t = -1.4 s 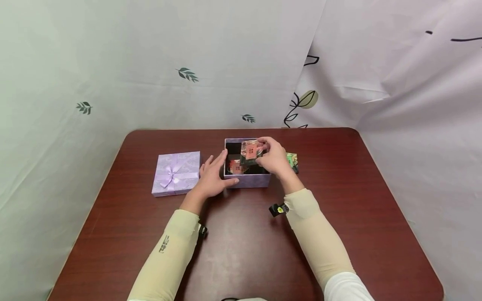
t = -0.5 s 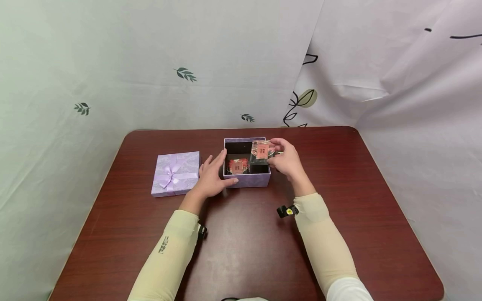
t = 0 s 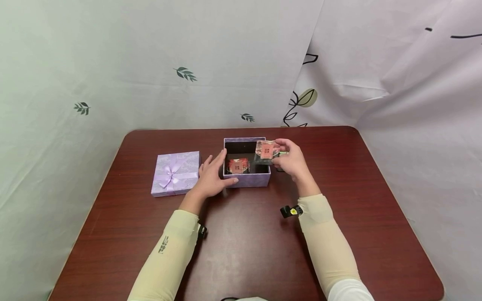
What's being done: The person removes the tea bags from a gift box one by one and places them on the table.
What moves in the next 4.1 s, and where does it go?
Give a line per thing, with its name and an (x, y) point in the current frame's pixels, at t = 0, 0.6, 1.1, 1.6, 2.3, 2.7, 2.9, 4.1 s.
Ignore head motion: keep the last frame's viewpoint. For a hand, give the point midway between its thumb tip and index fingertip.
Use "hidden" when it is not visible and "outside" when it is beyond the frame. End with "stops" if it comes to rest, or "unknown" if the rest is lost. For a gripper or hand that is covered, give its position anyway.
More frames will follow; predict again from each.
pink and black tea bag: (266, 152) (273, 152) (280, 153) (288, 154) (298, 157) (304, 159) (306, 160) (314, 163)
right hand: (271, 152) (278, 150) (285, 152) (295, 153) (307, 157) (313, 158) (315, 159) (322, 161)

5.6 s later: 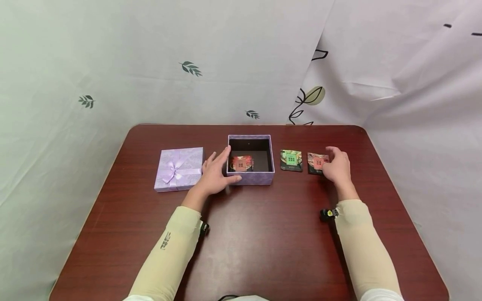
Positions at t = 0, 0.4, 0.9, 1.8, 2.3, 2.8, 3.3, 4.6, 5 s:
right hand: (327, 157) (318, 144) (288, 140) (258, 149) (250, 153) (243, 157) (240, 161) (240, 159) (242, 157)

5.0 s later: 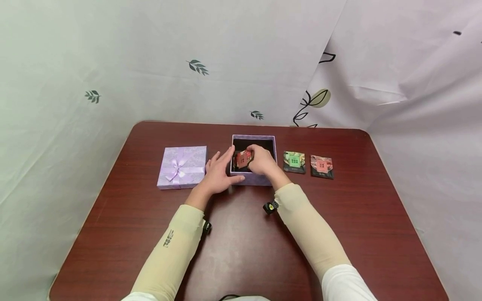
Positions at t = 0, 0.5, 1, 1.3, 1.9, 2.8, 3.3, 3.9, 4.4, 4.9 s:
red and black tea bag: (243, 159) (249, 152) (251, 151) (255, 151) (265, 151) (282, 154) (292, 155) (301, 156) (311, 161) (322, 163)
right hand: (246, 157) (250, 151) (253, 149) (258, 148) (270, 149) (289, 152) (299, 154) (310, 156) (320, 160) (332, 163)

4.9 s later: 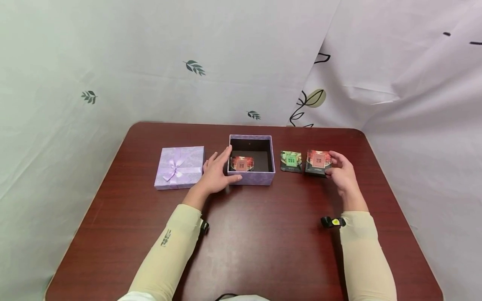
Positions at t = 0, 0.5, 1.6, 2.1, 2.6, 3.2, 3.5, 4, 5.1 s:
red and black tea bag: (318, 162) (331, 162) (344, 167) (346, 169) (345, 170) (339, 170) stops
right hand: (328, 162) (342, 163) (356, 167) (357, 168) (356, 169) (346, 153) (334, 144) (318, 139) (280, 138)

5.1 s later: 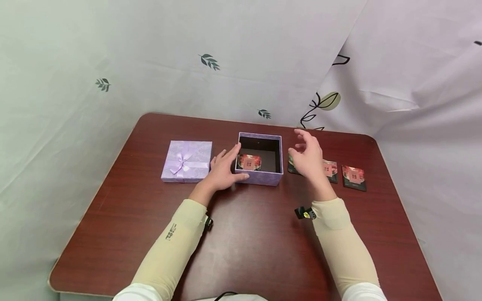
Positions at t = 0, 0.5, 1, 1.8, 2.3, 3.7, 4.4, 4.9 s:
red and black tea bag: (249, 162) (249, 162) (249, 162) (249, 161) (248, 161) (248, 158) (250, 156) (254, 154)
right hand: (291, 139) (270, 144) (256, 152) (250, 159) (249, 159) (248, 155) (250, 155) (255, 152)

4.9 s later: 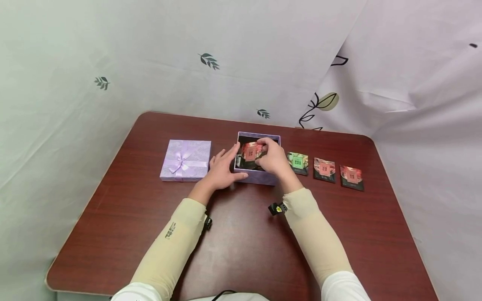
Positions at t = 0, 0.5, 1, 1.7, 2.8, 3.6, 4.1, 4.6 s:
red and black tea bag: (253, 153) (260, 152) (268, 156) (283, 165) (297, 185) (294, 192) stops
right hand: (254, 152) (263, 151) (273, 154) (290, 165) (304, 186) (297, 193) (297, 192) (293, 173)

